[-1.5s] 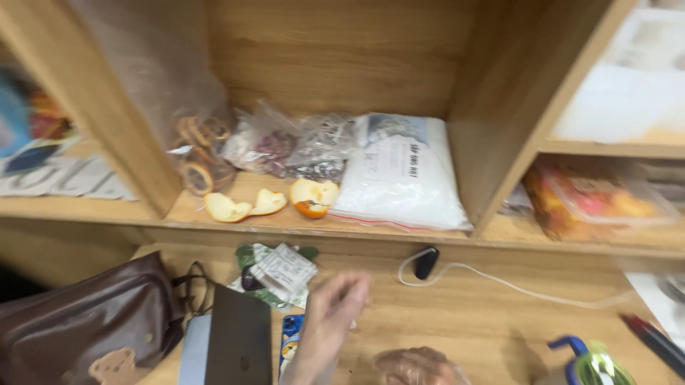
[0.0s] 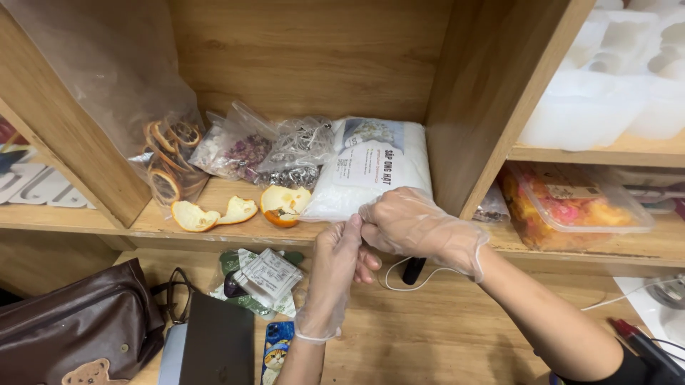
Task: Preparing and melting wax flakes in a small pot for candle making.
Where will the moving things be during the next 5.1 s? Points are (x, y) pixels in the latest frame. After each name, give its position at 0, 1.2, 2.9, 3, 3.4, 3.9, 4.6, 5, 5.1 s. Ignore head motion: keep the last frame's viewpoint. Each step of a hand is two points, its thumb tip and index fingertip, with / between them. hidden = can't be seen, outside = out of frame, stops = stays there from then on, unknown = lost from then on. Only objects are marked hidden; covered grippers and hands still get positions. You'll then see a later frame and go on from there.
zip bag of white wax flakes: (372, 171) outside outside outside outside outside outside outside outside
left hand: (354, 220)/(370, 239) (439, 328)/(433, 355) unknown
right hand: (366, 233)/(386, 238) (497, 378)/outside outside outside outside outside outside outside outside

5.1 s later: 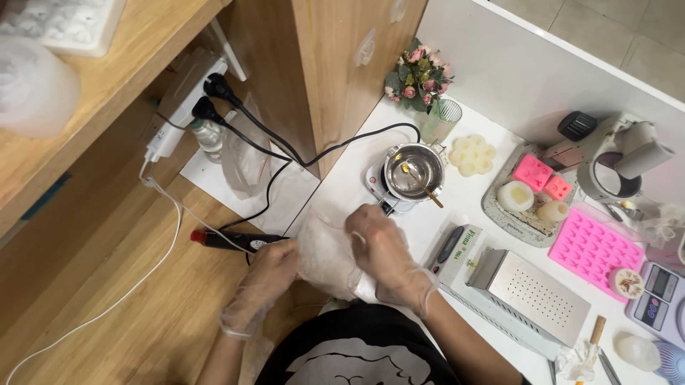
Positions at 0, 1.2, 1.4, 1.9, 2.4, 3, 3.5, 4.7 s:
left hand: (299, 253)/(304, 273) (313, 252)/(314, 265) (314, 252)/(314, 266) (311, 256)/(311, 270) (309, 260)/(309, 274) (308, 263)/(309, 276) stops
right hand: (353, 237)/(346, 232) (332, 223)/(326, 232) (328, 229)/(325, 229) (394, 161)/(395, 166) (403, 165)/(399, 161) (415, 163)/(408, 159) (411, 167)/(405, 158) (403, 149)/(417, 170)

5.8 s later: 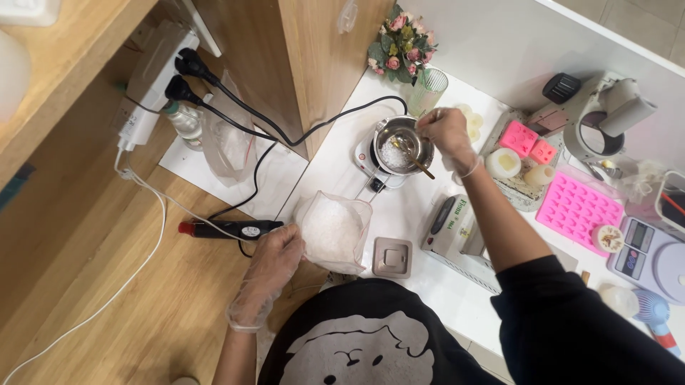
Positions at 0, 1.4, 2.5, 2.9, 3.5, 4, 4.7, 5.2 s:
right hand: (417, 133)/(414, 122) (325, 239)/(313, 243) (394, 121)/(391, 128) (396, 135)/(395, 139) (397, 142)/(390, 134) (415, 138)/(400, 127) (399, 136)/(396, 136) (404, 136)/(400, 138)

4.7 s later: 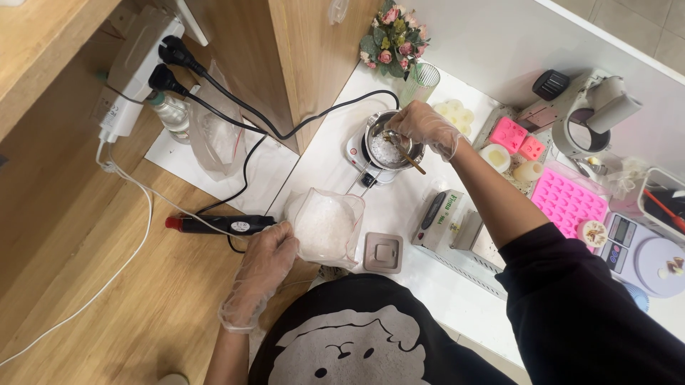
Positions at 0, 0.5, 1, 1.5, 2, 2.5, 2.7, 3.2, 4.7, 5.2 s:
handful of white wax flakes: hidden hidden hidden hidden (325, 225) (329, 219) (348, 211) (393, 142) hidden hidden
right hand: (391, 130)/(388, 130) (395, 130)/(392, 132) (418, 99)/(400, 117) (308, 244)/(325, 225) (304, 218)/(303, 212) (307, 202)/(315, 209) (327, 195)/(337, 197) (388, 126)/(392, 128) (400, 122)/(396, 121) (398, 127)/(395, 121)

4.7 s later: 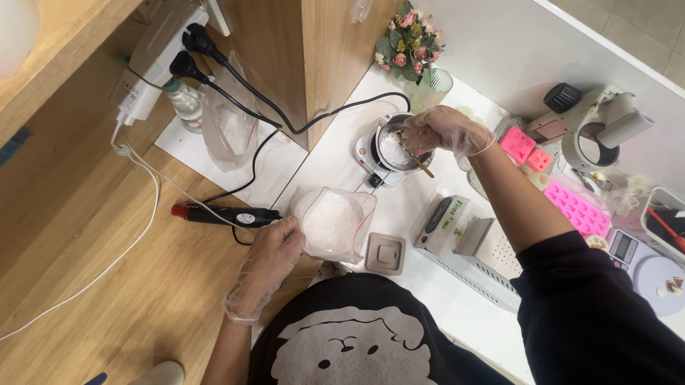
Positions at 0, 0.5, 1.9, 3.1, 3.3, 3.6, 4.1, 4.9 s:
zip bag of white wax flakes: (334, 224) (334, 224) (315, 230) (317, 238) (317, 240) (318, 241) (318, 244) (313, 234)
left hand: (303, 242)/(299, 253) (302, 243)/(297, 254) (275, 246)/(272, 255) (268, 235)/(266, 235) (269, 235)/(271, 235) (268, 235)/(268, 235) (273, 241)/(272, 243) (269, 233)/(267, 230)
right hand: (412, 123)/(407, 123) (409, 129)/(406, 122) (334, 279)/(334, 261) (365, 242)/(360, 221) (368, 243)/(367, 242) (368, 244)/(367, 246) (343, 152)/(342, 150) (332, 151)/(337, 151)

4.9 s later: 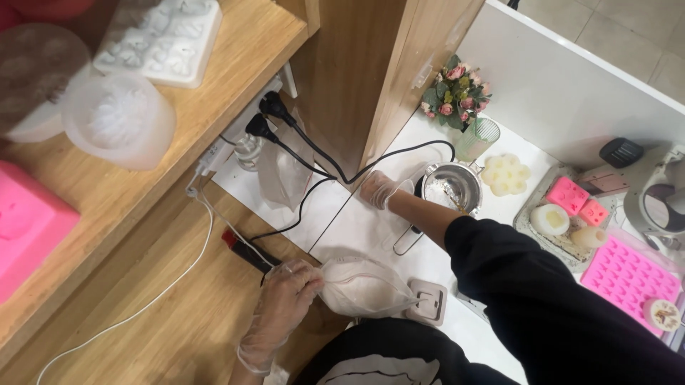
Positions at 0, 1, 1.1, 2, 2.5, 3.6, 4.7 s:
left hand: (321, 283)/(319, 279) (321, 281)/(319, 274) (322, 282)/(320, 275) (326, 282)/(325, 284) (335, 287)/(324, 292) (359, 281)/(347, 288) (340, 277)/(335, 275)
right hand: (372, 190)/(377, 190) (372, 193)/(372, 202) (376, 198)/(382, 204) (414, 291)/(418, 255) (405, 301)/(414, 292) (385, 288)/(390, 281) (402, 286)/(409, 284)

